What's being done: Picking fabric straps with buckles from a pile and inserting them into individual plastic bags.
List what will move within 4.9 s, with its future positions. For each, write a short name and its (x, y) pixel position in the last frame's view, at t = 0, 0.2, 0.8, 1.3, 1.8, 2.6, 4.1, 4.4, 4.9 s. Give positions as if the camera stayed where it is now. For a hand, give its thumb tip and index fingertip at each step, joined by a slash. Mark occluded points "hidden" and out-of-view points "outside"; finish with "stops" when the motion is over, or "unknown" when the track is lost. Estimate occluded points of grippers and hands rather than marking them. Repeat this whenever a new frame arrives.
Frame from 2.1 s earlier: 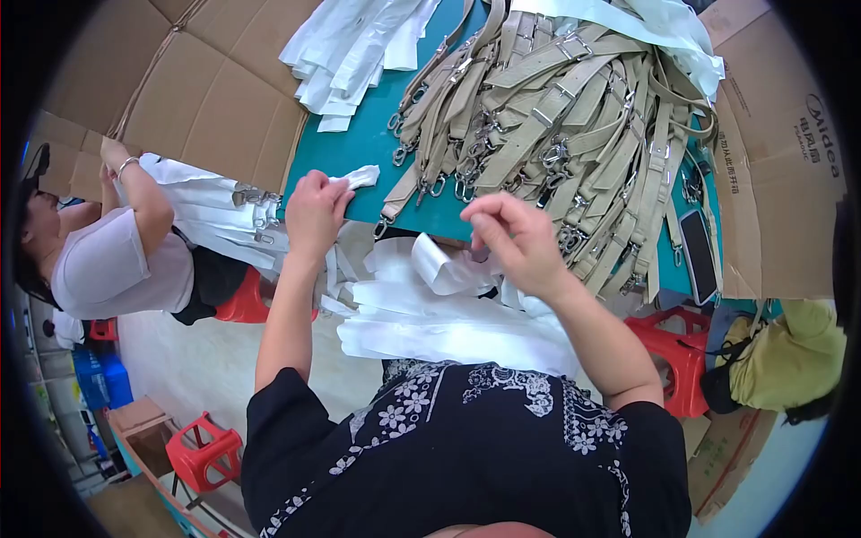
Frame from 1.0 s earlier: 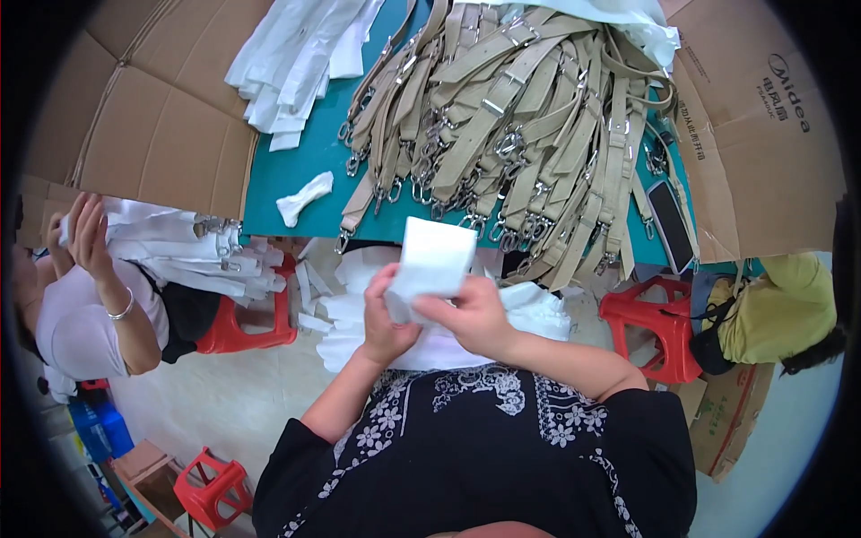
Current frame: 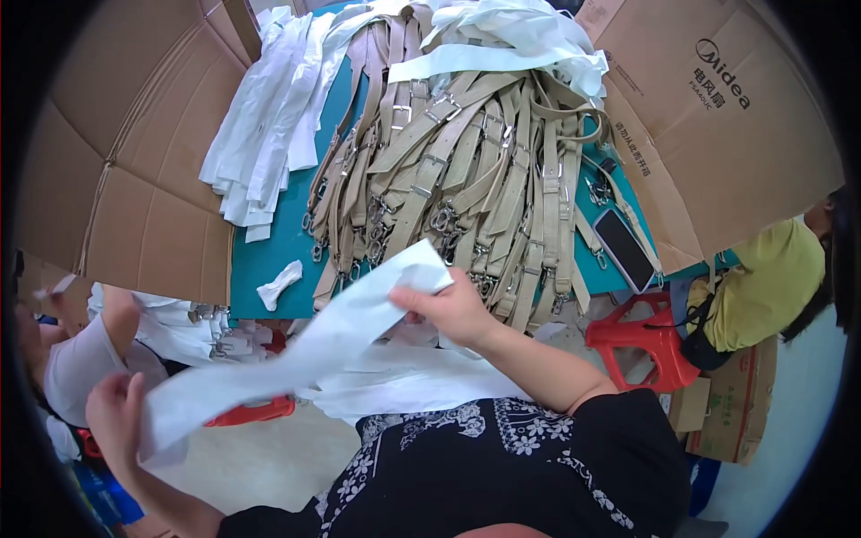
white plastic sleeve bag: (309, 350) (341, 374) (338, 316) (345, 321) (363, 300) (388, 320) (385, 315) (384, 303) (400, 306)
beige fabric strap with buckle: hidden (430, 131) (410, 150) (405, 158) (385, 227) (415, 260) (412, 275) (416, 262) hidden
left hand: (140, 385)/(131, 376) (329, 348)/(319, 287) (342, 292)/(339, 288) (352, 275)/(358, 264) (365, 301)/(366, 287) (378, 325)/(388, 306) (384, 294)/(392, 283) (373, 290)/(378, 283) (394, 287)/(398, 284)
right hand: (395, 296)/(392, 295) (377, 322)/(381, 311) (416, 161)/(402, 150) (422, 158)/(412, 147) (427, 230)/(403, 215) (448, 256)/(431, 249) (423, 270)/(443, 259) (426, 260)/(445, 249) (420, 275)/(407, 262)

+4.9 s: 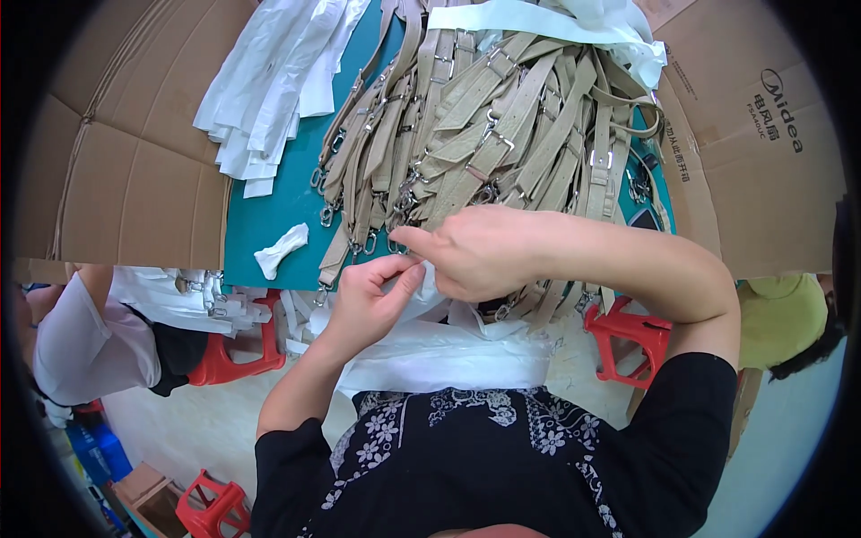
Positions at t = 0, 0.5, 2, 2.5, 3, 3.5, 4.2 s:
white plastic sleeve bag: (420, 293) (400, 282) (368, 294) (386, 295) (395, 297) (354, 309) (369, 318)
beige fabric strap with buckle: hidden hidden (425, 251) (446, 250) (521, 201) (469, 278) (399, 302)
left hand: (415, 272)/(419, 266) (393, 260)/(397, 254) (363, 264)/(370, 266) (378, 270)/(383, 266) (383, 268)/(389, 267) (347, 285)/(354, 280) (361, 288)/(368, 284)
right hand: (450, 263)/(434, 244) (435, 269)/(410, 231) (435, 217)/(433, 194) (486, 222)/(486, 204) (408, 270)/(406, 250) (548, 240)/(559, 228) (390, 289)/(397, 264)

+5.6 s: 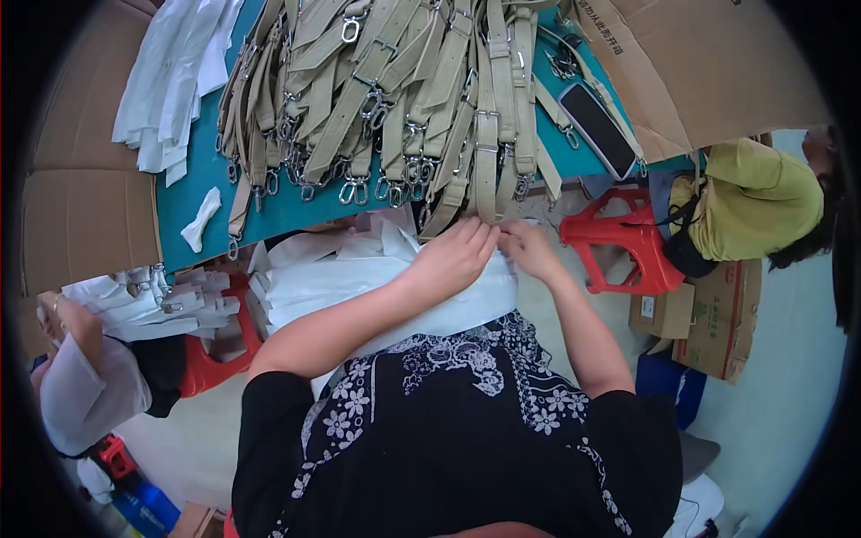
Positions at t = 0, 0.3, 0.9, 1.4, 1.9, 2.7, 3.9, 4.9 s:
white plastic sleeve bag: (437, 312) (423, 307) (350, 337) hidden hidden hidden hidden hidden
white plastic sleeve bag: hidden hidden (404, 215) (363, 249) (335, 215) (304, 207) (335, 255) (339, 247)
beige fabric strap with buckle: hidden hidden hidden hidden hidden hidden (441, 42) (391, 50)
left hand: (475, 258)/(479, 240) (434, 289)/(423, 285) (214, 217)/(198, 218) (324, 204)/(367, 233) (322, 190)/(341, 196) (288, 175)/(294, 169) (338, 230)/(336, 221) (337, 212)/(353, 204)
right hand: (504, 241)/(500, 231) (466, 269)/(467, 260) (360, 298)/(349, 295) (345, 318)/(350, 307) (342, 324)/(345, 311) outside (457, 6)/outside (366, 69)/(353, 61)

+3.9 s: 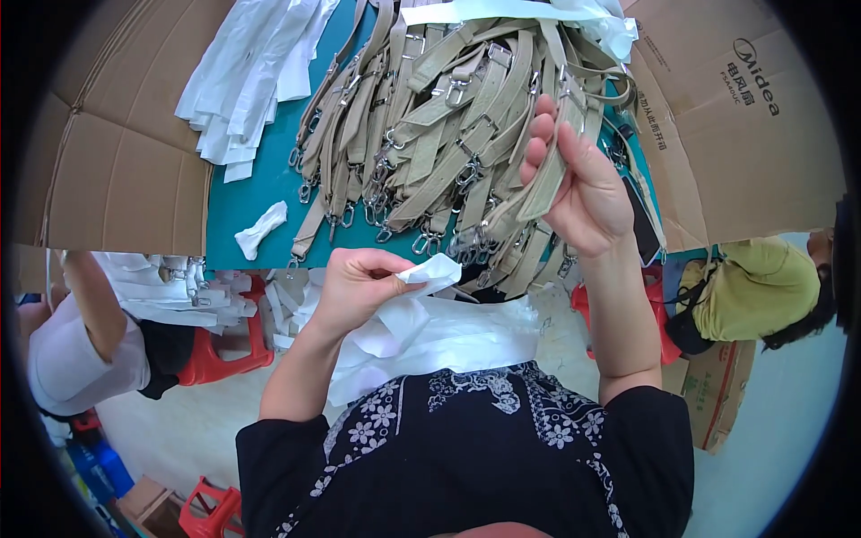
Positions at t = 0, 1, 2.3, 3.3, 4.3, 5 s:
white plastic sleeve bag: (410, 303) (414, 296) (256, 286) (398, 262) (419, 212) (362, 287)
beige fabric strap with buckle: (558, 155) (512, 143) (412, 188) (468, 154) hidden (530, 170)
left hand: (417, 281)/(417, 272) (421, 266)/(432, 259) (253, 264)/(255, 269) (390, 244)/(404, 245) (362, 228)/(382, 197) (277, 319)/(270, 271)
right hand: (578, 127)/(543, 101) (491, 156)/(474, 139) (415, 197)/(403, 188) (457, 189)/(462, 201) (598, 94)/(553, 68) (484, 215)/(470, 198)

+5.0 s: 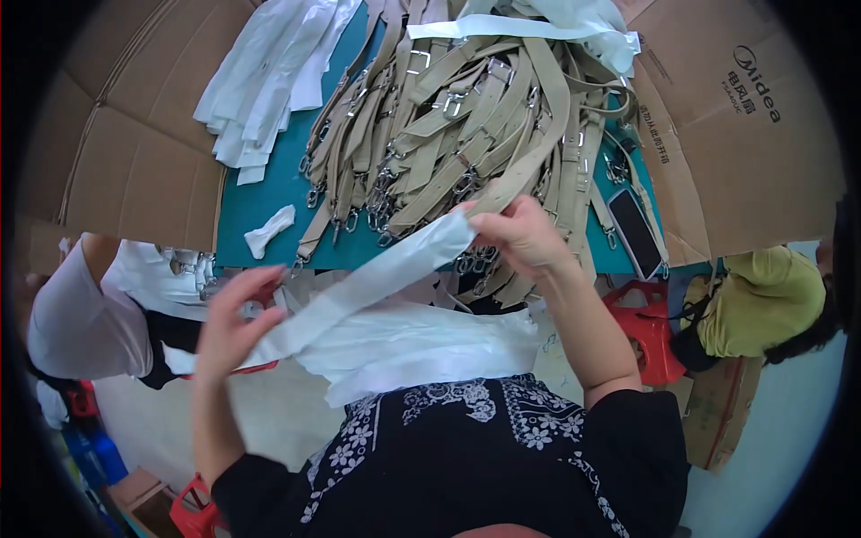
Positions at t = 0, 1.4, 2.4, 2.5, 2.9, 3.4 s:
white plastic sleeve bag: (357, 291) (356, 263) (390, 257) (386, 261) (368, 278) (382, 269)
beige fabric strap with buckle: (518, 178) (454, 162) (480, 193) (472, 196) (471, 213) (440, 236)
left hand: (276, 320)/(270, 274) (346, 215)/(349, 215) (383, 226)/(379, 232) (384, 227)/(381, 234) (366, 235)/(367, 236) (375, 238)/(373, 241)
right hand: (473, 222)/(461, 206) (407, 180)/(396, 167) (441, 203)/(422, 188) (409, 230)/(399, 207) (431, 215)/(417, 198) (429, 231)/(423, 206)

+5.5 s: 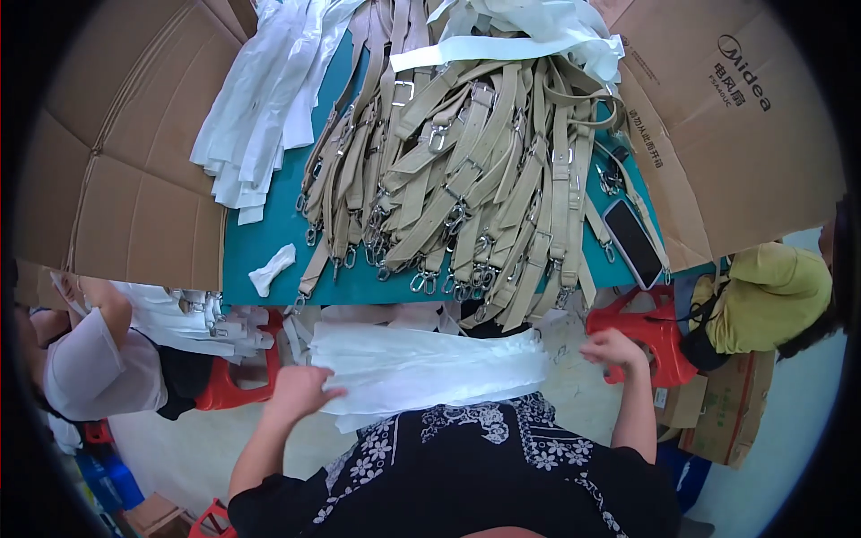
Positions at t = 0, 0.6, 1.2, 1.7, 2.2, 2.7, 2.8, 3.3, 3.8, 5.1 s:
beige fabric strap with buckle: hidden (504, 106) (522, 195) (570, 212) (547, 219) (516, 215) (511, 208) (501, 199) (484, 198) (469, 195)
white plastic sleeve bag: hidden hidden hidden hidden (440, 316) (419, 322) (416, 322) (414, 321) (423, 310) (410, 303)
left hand: (344, 396)/(328, 379) (264, 266)/(260, 257) (397, 321)/(401, 313) (456, 325)/(458, 314) (442, 307)/(443, 296) (402, 338)/(410, 327) (398, 334)/(402, 320) (414, 327)/(405, 325) (417, 306)/(424, 301) (401, 267)/(417, 260)
right hand: (584, 353)/(586, 355) (478, 157)/(495, 166) (508, 233)/(498, 218) (586, 241)/(553, 234) (543, 254)/(526, 247) (495, 294)/(482, 287) (476, 281)/(463, 282) (464, 245)/(452, 239) (440, 266)/(431, 257) (419, 278)/(410, 262)

